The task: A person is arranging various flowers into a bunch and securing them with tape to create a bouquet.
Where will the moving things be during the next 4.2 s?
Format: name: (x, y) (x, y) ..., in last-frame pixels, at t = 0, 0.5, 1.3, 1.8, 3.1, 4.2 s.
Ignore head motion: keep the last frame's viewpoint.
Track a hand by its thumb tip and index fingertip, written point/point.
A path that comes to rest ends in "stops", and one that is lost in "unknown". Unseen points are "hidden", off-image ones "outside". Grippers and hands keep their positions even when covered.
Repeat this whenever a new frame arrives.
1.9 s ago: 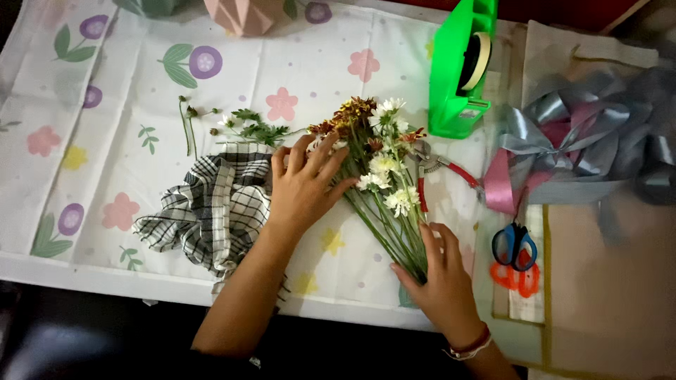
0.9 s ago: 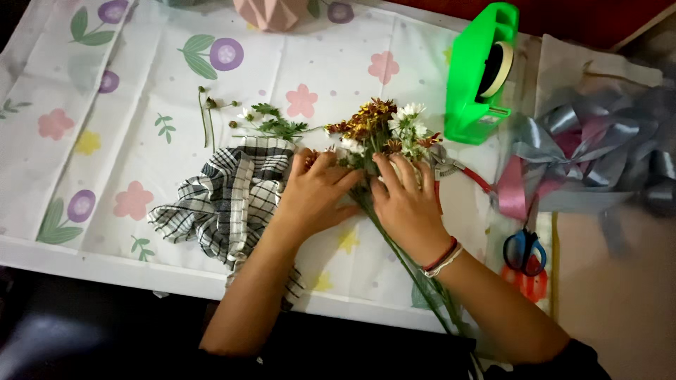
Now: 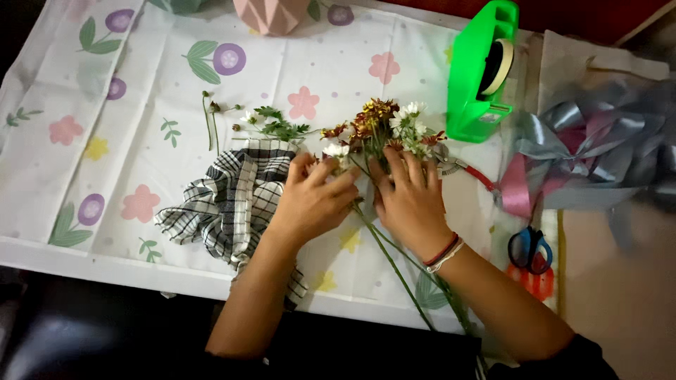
bunch of white and dark red flowers: (380, 174) (381, 175) (382, 174) (385, 173) (396, 186) (396, 186)
left hand: (348, 190)/(349, 188) (347, 195)/(346, 195) (344, 191)/(345, 187) (353, 209)/(356, 193) (344, 197)/(344, 193) (360, 211)/(395, 159)
right hand: (379, 191)/(374, 167) (379, 191)/(371, 169) (375, 193)/(369, 179) (387, 199)/(381, 173) (421, 263)/(443, 218) (422, 270)/(430, 231)

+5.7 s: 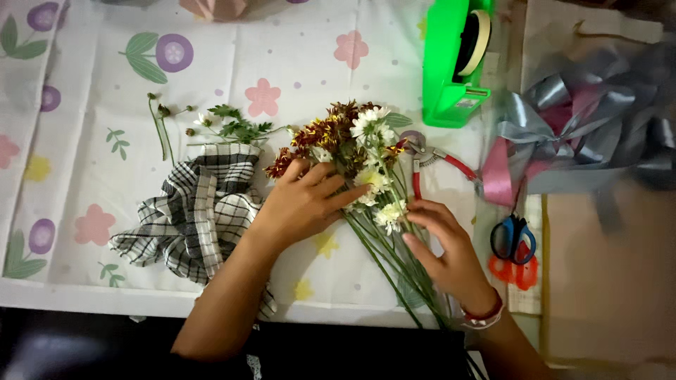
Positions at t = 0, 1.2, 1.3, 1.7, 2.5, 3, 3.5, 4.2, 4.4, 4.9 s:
left hand: (341, 204)/(364, 186) (339, 206)/(358, 197) (340, 204)/(357, 198) (338, 202)/(358, 198) (337, 197)/(353, 199) (337, 202)/(353, 198) (332, 202)/(355, 198) (335, 197)/(355, 199) (335, 198)/(354, 198) (341, 200)/(362, 196)
right hand: (407, 236)/(405, 217) (405, 215)/(419, 183) (407, 208)/(416, 181) (419, 208)/(420, 185) (416, 204)/(418, 198) (423, 203)/(424, 195) (421, 199)/(416, 191) (426, 190)/(425, 192) (432, 194)/(429, 189) (392, 207)/(406, 189)

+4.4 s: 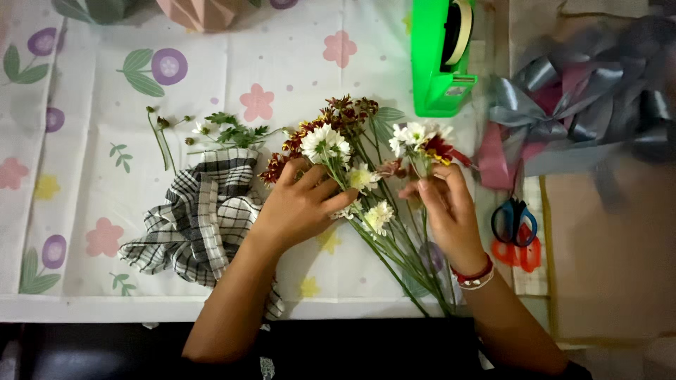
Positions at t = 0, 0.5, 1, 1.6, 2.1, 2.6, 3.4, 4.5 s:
left hand: (330, 195)/(348, 193) (336, 196)/(355, 191) (339, 206)/(352, 190) (334, 195)/(359, 186) (335, 193)/(361, 183) (339, 205)/(366, 180) (347, 218)/(374, 181) (333, 210)/(343, 182)
right hand: (423, 183)/(419, 179) (386, 199)/(398, 181) (387, 192)/(400, 179) (386, 189)/(390, 177) (387, 179)/(383, 166) (381, 182)/(385, 162) (390, 179)/(401, 150) (413, 234)/(416, 211)

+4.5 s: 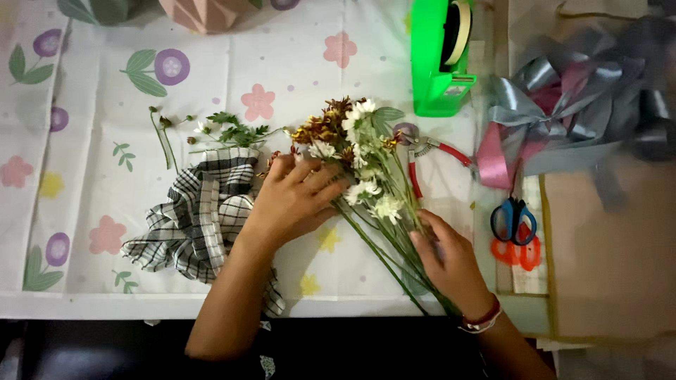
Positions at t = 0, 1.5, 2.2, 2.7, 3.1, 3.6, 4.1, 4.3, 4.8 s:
bunch of white and dark red flowers: (370, 182) (380, 194) (382, 193) (378, 198) (368, 190) (368, 184) (368, 183) (369, 185) (358, 185)
left hand: (333, 211)/(343, 183) (373, 195)/(381, 186) (382, 188)/(388, 190) (345, 191)/(345, 180) (371, 223)/(361, 206) (377, 231)/(369, 193) (377, 233)/(362, 190) (376, 235)/(363, 189) (300, 176)/(286, 167)
right hand: (413, 235)/(416, 212) (431, 177)/(431, 172) (396, 181)/(401, 179) (415, 190)/(418, 181) (399, 215)/(404, 211) (405, 214)/(401, 214) (392, 218)/(395, 213) (386, 220)/(389, 214) (379, 238)/(389, 223)

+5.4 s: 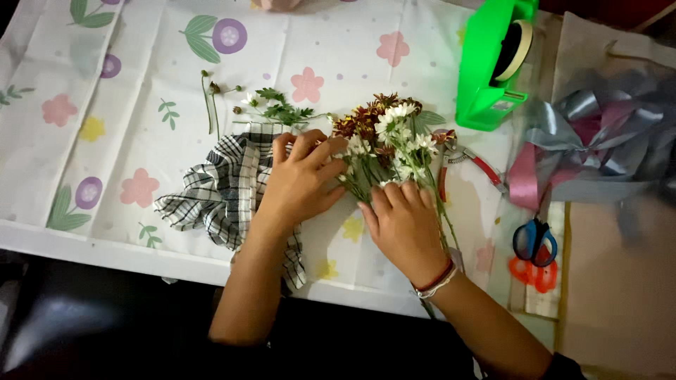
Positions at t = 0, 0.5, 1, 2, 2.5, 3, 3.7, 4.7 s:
bunch of white and dark red flowers: (393, 177) (389, 175) (391, 177) (407, 191) (402, 177) (400, 159) (405, 161) (404, 165)
left hand: (346, 184)/(337, 171) (359, 199)/(346, 137) (328, 154)/(309, 129) (395, 231)/(363, 208) (376, 207)/(361, 186) (390, 180)/(366, 157) (401, 189)/(397, 175) (395, 195)/(385, 229)
right hand: (360, 205)/(376, 193) (358, 208)/(368, 195) (364, 203)/(371, 189) (456, 237)/(457, 216) (434, 226)/(440, 205) (424, 199)/(437, 179) (423, 206)/(442, 182) (417, 206)/(437, 184)

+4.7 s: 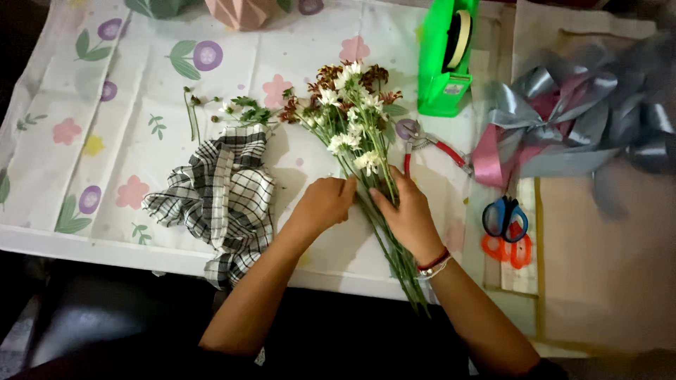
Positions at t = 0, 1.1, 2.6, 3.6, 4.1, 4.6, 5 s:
left hand: (354, 180)/(348, 213) (369, 190)/(359, 220) (371, 182)/(364, 219) (378, 178)/(354, 210) (377, 187)/(354, 195) (360, 176)/(357, 170) (350, 170)/(353, 163)
right hand: (369, 186)/(392, 166) (397, 201)/(400, 192) (396, 198)/(399, 178) (394, 187)/(400, 172) (397, 220)/(399, 212) (403, 218)/(406, 212) (401, 228)/(408, 210)

